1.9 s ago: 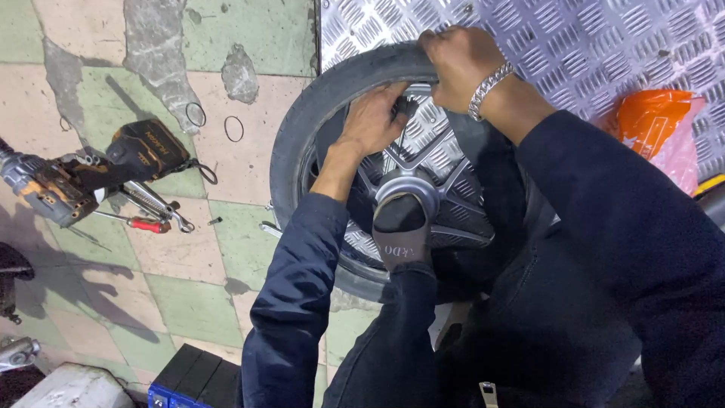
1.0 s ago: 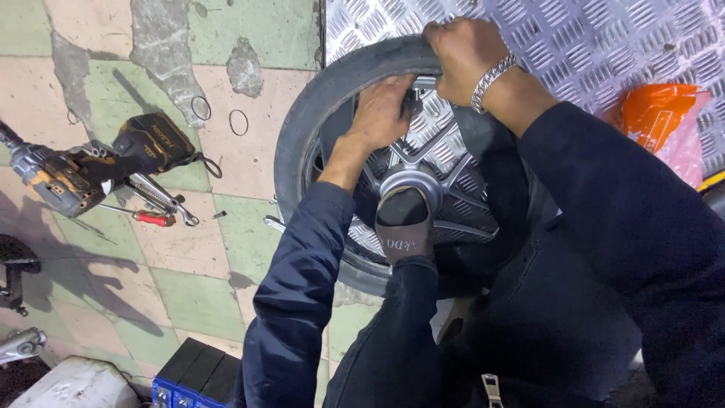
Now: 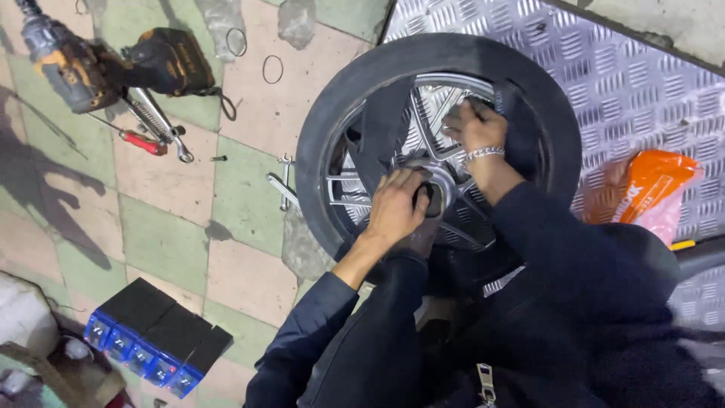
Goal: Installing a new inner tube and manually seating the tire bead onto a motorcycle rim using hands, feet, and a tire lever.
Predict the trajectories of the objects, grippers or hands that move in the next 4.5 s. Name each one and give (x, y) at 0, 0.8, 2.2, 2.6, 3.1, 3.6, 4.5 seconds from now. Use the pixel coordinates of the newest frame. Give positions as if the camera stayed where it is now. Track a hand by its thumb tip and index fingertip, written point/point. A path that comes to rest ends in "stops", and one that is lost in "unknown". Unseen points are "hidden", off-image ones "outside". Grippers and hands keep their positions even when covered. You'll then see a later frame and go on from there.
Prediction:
black rubber inner tube: (383, 122) (386, 129) (384, 166) (380, 177) (383, 119) stops
left hand: (428, 191)/(426, 183) (277, 165)/(273, 160) (476, 55)/(473, 51) (486, 71)/(476, 62) (452, 134)/(450, 112) (463, 105)/(464, 99) (472, 104)/(463, 94)
right hand: (464, 101)/(466, 102) (467, 101)/(457, 110) (464, 143)/(468, 105) (463, 127)/(474, 98) (476, 123)/(475, 77) (472, 127)/(476, 78) (475, 130)/(477, 81)

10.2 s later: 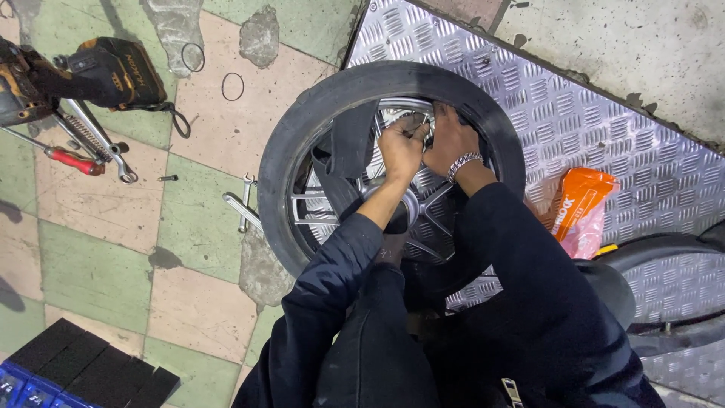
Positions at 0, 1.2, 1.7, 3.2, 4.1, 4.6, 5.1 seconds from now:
left hand: (428, 124)/(422, 119) (431, 120)/(424, 121) (428, 120)/(425, 121) (422, 124)/(423, 128) (414, 125)/(418, 119) (428, 138)/(428, 127) (414, 131)/(422, 135)

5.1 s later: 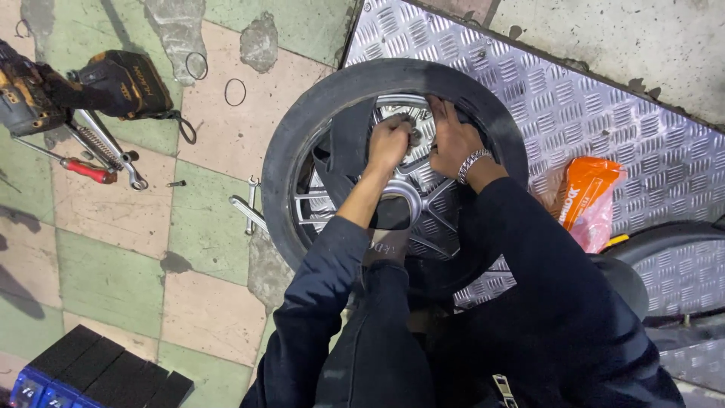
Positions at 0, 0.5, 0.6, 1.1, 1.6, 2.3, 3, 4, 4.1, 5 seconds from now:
left hand: (412, 126)/(419, 130) (408, 123)/(414, 124) (414, 127)/(419, 126) (423, 131)/(425, 121) (426, 127)/(422, 114) (424, 130)/(421, 115) (425, 130)/(430, 126) (423, 123)/(427, 121) (417, 120)/(426, 125) (427, 119)/(425, 114)

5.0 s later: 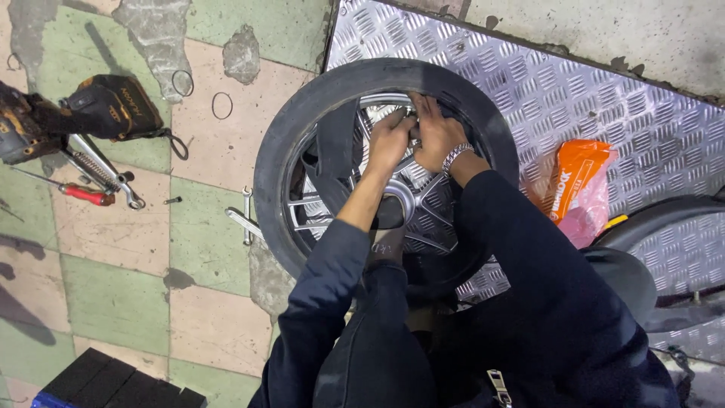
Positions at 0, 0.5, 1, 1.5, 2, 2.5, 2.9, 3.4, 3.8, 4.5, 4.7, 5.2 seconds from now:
motorcycle wheel with black tire: (385, 182) (385, 183) (384, 181) (387, 189) (394, 202) (388, 204) (380, 200) (340, 180) (338, 163) (341, 185) stops
black rubber inner tube: (335, 138) (336, 139) (335, 137) (333, 138) (341, 161) (341, 161) (341, 161) (341, 161) (338, 100) (303, 145) (306, 141) (304, 152)
left hand: (411, 117)/(409, 112) (408, 110)/(410, 112) (412, 111)/(406, 114) (354, 153)/(346, 148) (131, 231)/(112, 212) (262, 260)/(232, 238) (293, 242)/(258, 221) (353, 191)/(356, 164) (438, 171)/(430, 159) (429, 226)/(436, 216) (434, 236)/(440, 226) (392, 256)/(405, 217)
right hand: (418, 148)/(414, 94) (419, 148)/(414, 95) (417, 145)/(411, 94) (475, 166)/(469, 123) (466, 181)/(473, 129) (478, 226)/(520, 182) (460, 225)/(510, 200) (448, 242)/(436, 224) (436, 223)/(431, 215) (425, 281)/(414, 267) (414, 283)/(409, 270) (424, 289)/(412, 267)

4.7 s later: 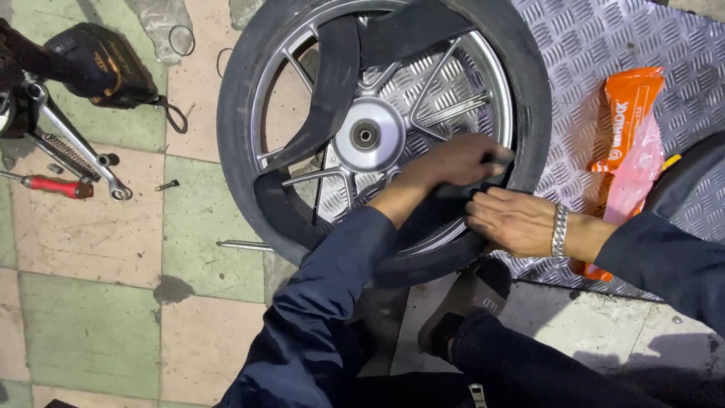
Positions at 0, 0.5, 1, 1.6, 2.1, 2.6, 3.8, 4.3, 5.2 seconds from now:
motorcycle wheel with black tire: (376, 130) (377, 130) (380, 131) (382, 131) (377, 144) (367, 146) (368, 149) (365, 147) (401, 134)
black rubber inner tube: (338, 70) (336, 82) (336, 83) (337, 84) (340, 88) (332, 97) (321, 112) (337, 109) (350, 121)
left hand: (503, 167)/(503, 160) (446, 208)/(461, 152) (449, 224)/(454, 200) (461, 236)/(464, 210) (479, 249)/(453, 245) (448, 230)/(448, 218) (449, 287)/(442, 250) (457, 284)/(459, 243) (449, 238)/(458, 226)
right hand: (482, 233)/(471, 220) (486, 248)/(471, 219) (481, 244)/(468, 217) (486, 244)/(470, 210) (492, 272)/(470, 207) (485, 226)/(467, 214) (495, 247)/(461, 233) (476, 223)/(470, 222) (481, 237)/(474, 229)

